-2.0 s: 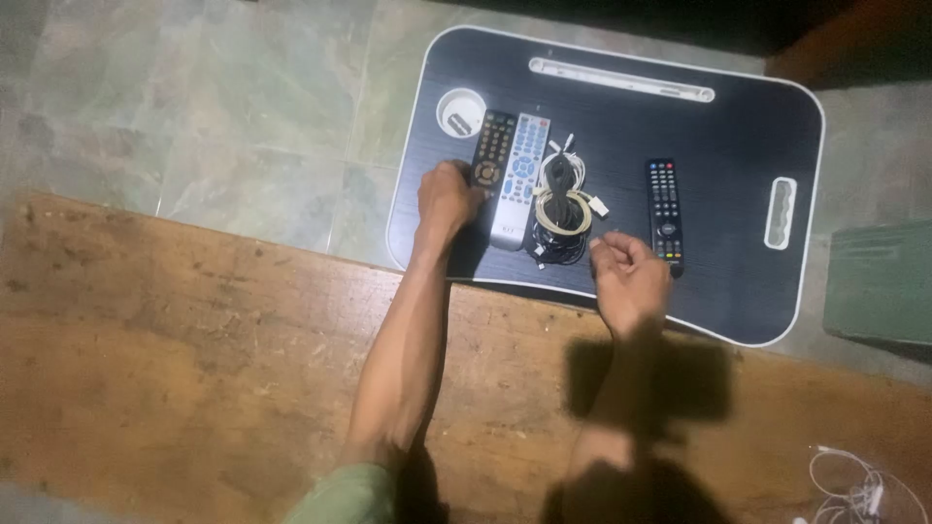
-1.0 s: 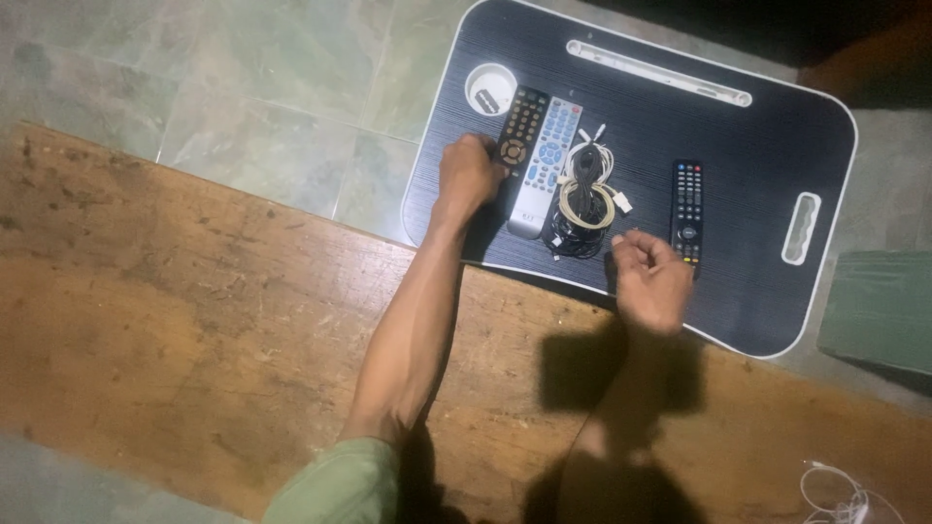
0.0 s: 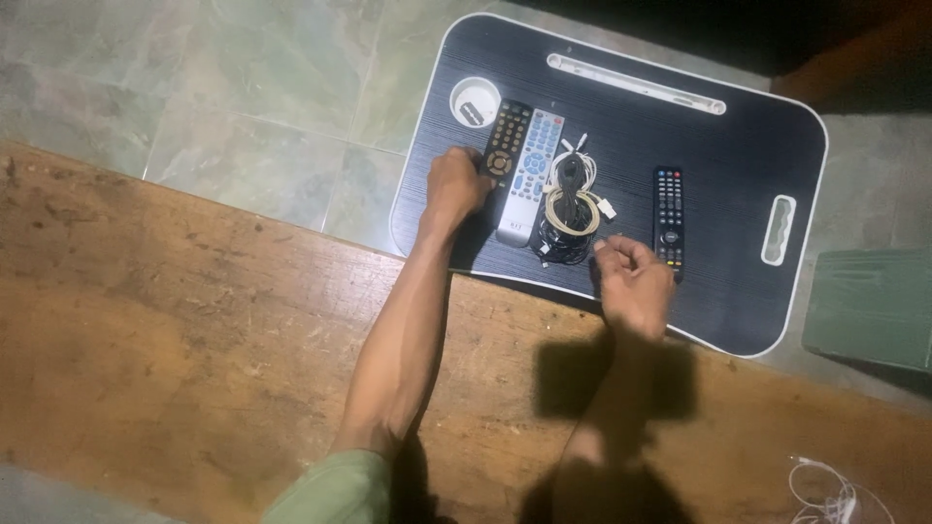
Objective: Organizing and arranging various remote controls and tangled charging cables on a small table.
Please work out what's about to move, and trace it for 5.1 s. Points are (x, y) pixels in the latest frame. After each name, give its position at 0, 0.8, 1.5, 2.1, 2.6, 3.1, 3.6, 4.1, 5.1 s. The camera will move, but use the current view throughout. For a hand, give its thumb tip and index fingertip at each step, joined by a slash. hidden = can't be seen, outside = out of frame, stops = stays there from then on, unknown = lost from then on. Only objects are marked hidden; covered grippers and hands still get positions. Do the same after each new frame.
small black remote with colored buttons: (668, 221) (668, 221) (668, 221) (669, 214) (667, 214) (689, 216) (599, 170) (500, 113) (466, 159)
left hand: (490, 182)/(483, 163) (490, 182)/(482, 164) (485, 181)/(475, 161) (458, 139)/(461, 138) (463, 140)/(465, 139) (537, 178)/(543, 177) (598, 198)/(594, 182) (508, 135)/(506, 129) (464, 166)/(450, 166)
right hand: (601, 249)/(611, 243) (603, 249)/(613, 244) (603, 247)/(612, 242) (654, 236)/(674, 228) (650, 240)/(675, 243) (675, 228)/(705, 235) (583, 212)/(611, 188) (579, 210)/(598, 196) (633, 212)/(631, 204)

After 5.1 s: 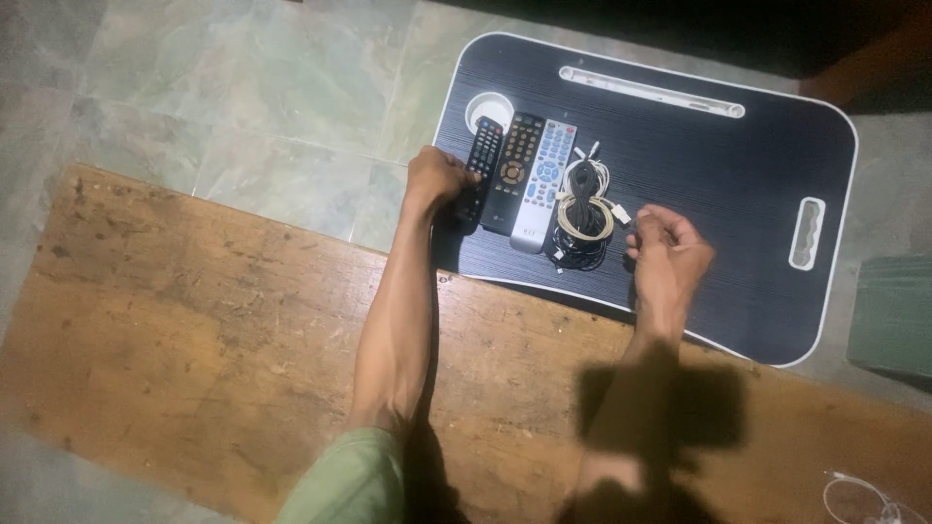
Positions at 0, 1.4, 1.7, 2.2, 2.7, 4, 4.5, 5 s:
left hand: (478, 177)/(464, 177) (462, 162)/(452, 158) (459, 161)/(450, 154) (461, 162)/(452, 156) (470, 162)/(462, 160) (590, 221)/(581, 245) (602, 240)/(597, 236) (484, 190)/(484, 188)
right hand: (644, 217)/(643, 209) (636, 219)/(635, 213) (631, 215)/(631, 213) (625, 217)/(623, 214) (630, 222)/(631, 217) (640, 217)/(645, 212) (633, 223)/(638, 219) (599, 217)/(609, 205)

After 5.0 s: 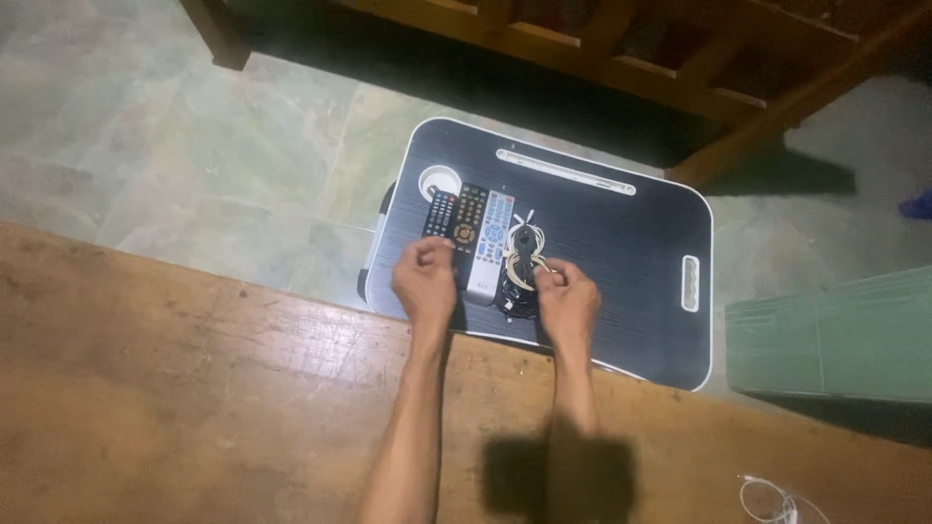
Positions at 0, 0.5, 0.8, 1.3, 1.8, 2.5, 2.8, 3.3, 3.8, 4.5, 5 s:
black remote with gold buttons: (465, 234) (465, 234) (465, 234) (465, 234) (465, 234) (465, 234) (465, 234) (465, 234) (465, 234) (468, 225) (546, 178)
silver remote with blue buttons: (491, 247) (488, 244) (489, 244) (493, 241) (496, 243) (596, 195) (651, 223) (655, 233) (660, 221) (668, 226) (668, 226)
left hand: (447, 246)/(446, 245) (436, 268)/(427, 269) (436, 270)/(420, 266) (441, 276)/(428, 269) (451, 280)/(434, 264) (452, 279)/(436, 267) (456, 276)/(440, 270) (456, 276)/(443, 267) (447, 276)/(431, 265) (454, 258)/(440, 263) (458, 280)/(445, 258)
right hand: (542, 271)/(548, 262) (463, 287)/(498, 265) (462, 282)/(498, 261) (462, 282)/(486, 285) (471, 285)/(491, 286) (576, 238)/(599, 242) (633, 252)/(660, 255) (643, 260)/(666, 261) (628, 232)/(667, 227) (450, 251)/(473, 256) (525, 200)/(542, 217)

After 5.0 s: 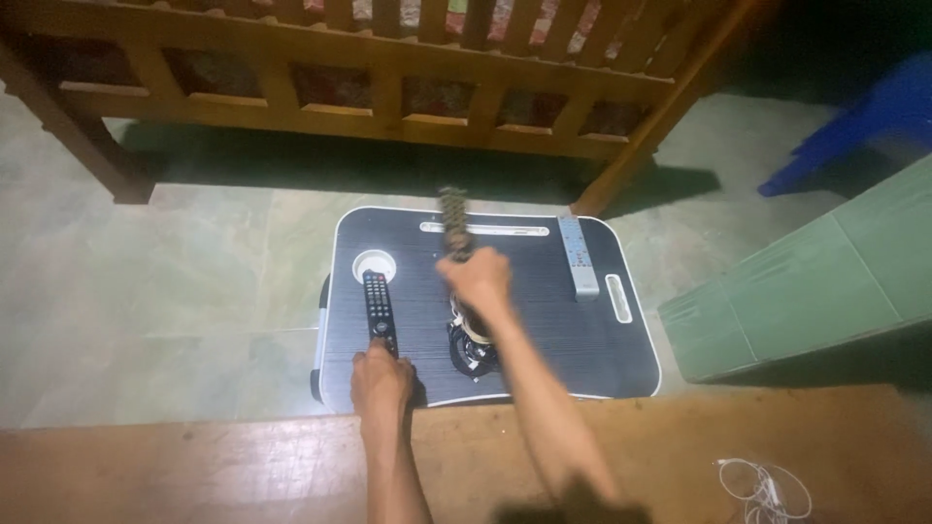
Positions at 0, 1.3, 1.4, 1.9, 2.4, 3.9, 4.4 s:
small black remote with colored buttons: (380, 313) (377, 309) (378, 308) (374, 314) (375, 314) (412, 255) (421, 256)
black remote with gold buttons: (457, 240) (496, 245) (498, 244) (491, 254) stops
left hand: (400, 357)/(383, 340) (404, 354)/(384, 341) (406, 354)/(383, 339) (398, 356)/(374, 348) (389, 345)/(367, 338) (416, 275)/(396, 272) (429, 269)/(408, 266)
right hand: (443, 265)/(463, 275) (481, 263)/(502, 266) (481, 263)/(505, 267) (503, 307)/(522, 301) (501, 336)/(508, 328) (522, 342)/(528, 335) (523, 345)/(530, 340)

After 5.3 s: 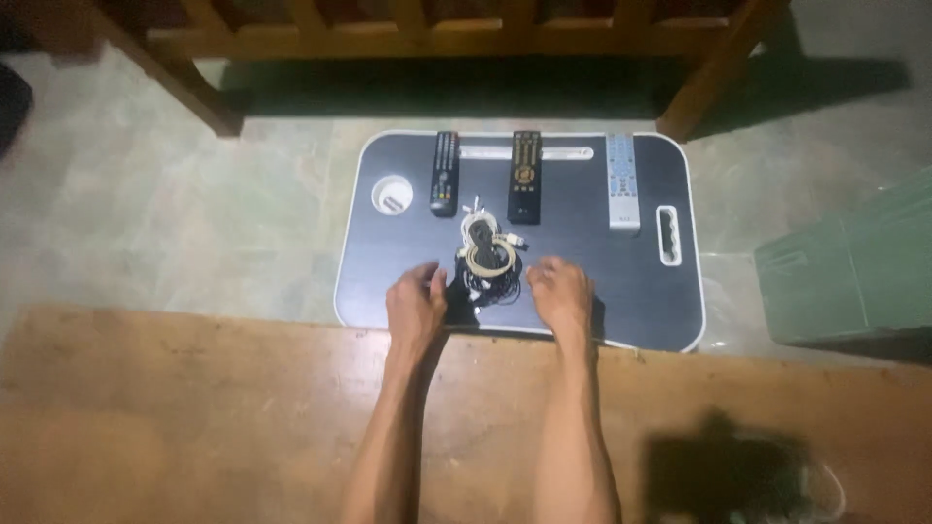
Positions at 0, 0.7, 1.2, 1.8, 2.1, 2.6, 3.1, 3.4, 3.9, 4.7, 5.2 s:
coiled beige USB cable: (491, 258) (488, 263) (476, 272) (478, 274) (479, 277) (483, 280) (480, 274) (491, 258) (562, 231) (629, 273) (622, 268)
round coiled black cable: (489, 284) (480, 291) (470, 299) stops
left hand: (441, 276)/(431, 267) (453, 281)/(448, 276) (454, 294)/(447, 279) (454, 299)/(452, 280) (451, 296)/(461, 283) (466, 305)/(455, 284) (464, 307)/(454, 282) (462, 301)/(452, 280) (463, 304)/(455, 286) (466, 304)/(455, 289) (464, 305)/(452, 295)
right hand: (530, 270)/(541, 264) (492, 273)/(503, 267) (490, 276)/(495, 277) (477, 279)/(489, 283) (477, 283)/(487, 287) (478, 284)/(492, 291) (487, 302)/(489, 295) (511, 272)/(508, 271) (575, 255)/(575, 246) (638, 297)/(639, 288) (641, 304)/(633, 279)

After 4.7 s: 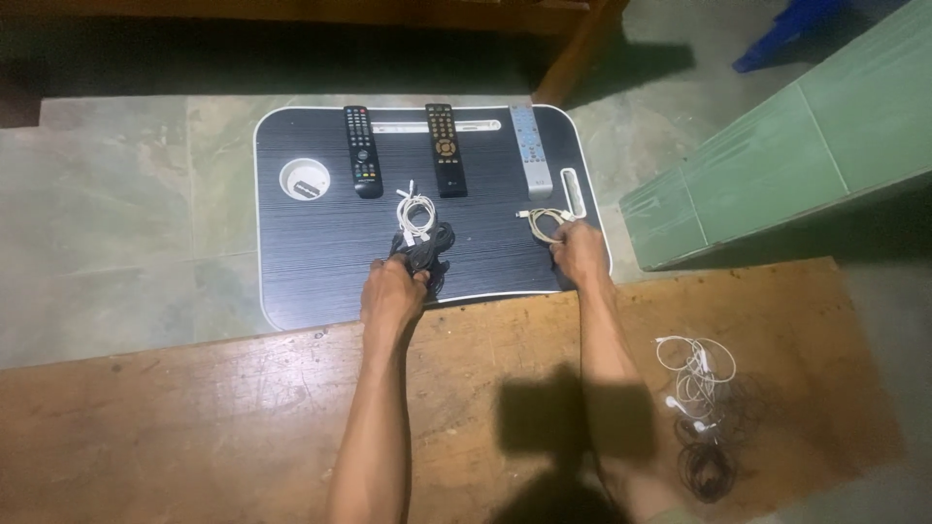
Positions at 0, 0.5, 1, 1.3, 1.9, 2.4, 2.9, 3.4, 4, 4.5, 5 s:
narrow bundled black cable: (430, 246) (430, 246) (430, 246) (424, 244) (432, 244) (433, 249) (483, 199) (472, 224) (466, 221) stops
left hand: (425, 273)/(407, 262) (425, 274)/(406, 268) (422, 272)/(403, 262) (420, 277)/(400, 264) (413, 276)/(396, 261) (412, 276)/(397, 252) (419, 276)/(396, 258) (421, 278)/(394, 261) (418, 276)/(397, 259) (396, 269)/(381, 251) (384, 262)/(370, 254)
right hand: (557, 244)/(556, 237) (561, 249)/(550, 230) (506, 226)/(503, 214) (436, 216)/(439, 205) (455, 246)/(448, 229) (449, 259)/(439, 240) (478, 217)/(480, 213) (468, 236)/(473, 239) (466, 236)/(472, 239) (448, 241)/(457, 253) (405, 269)/(418, 276)

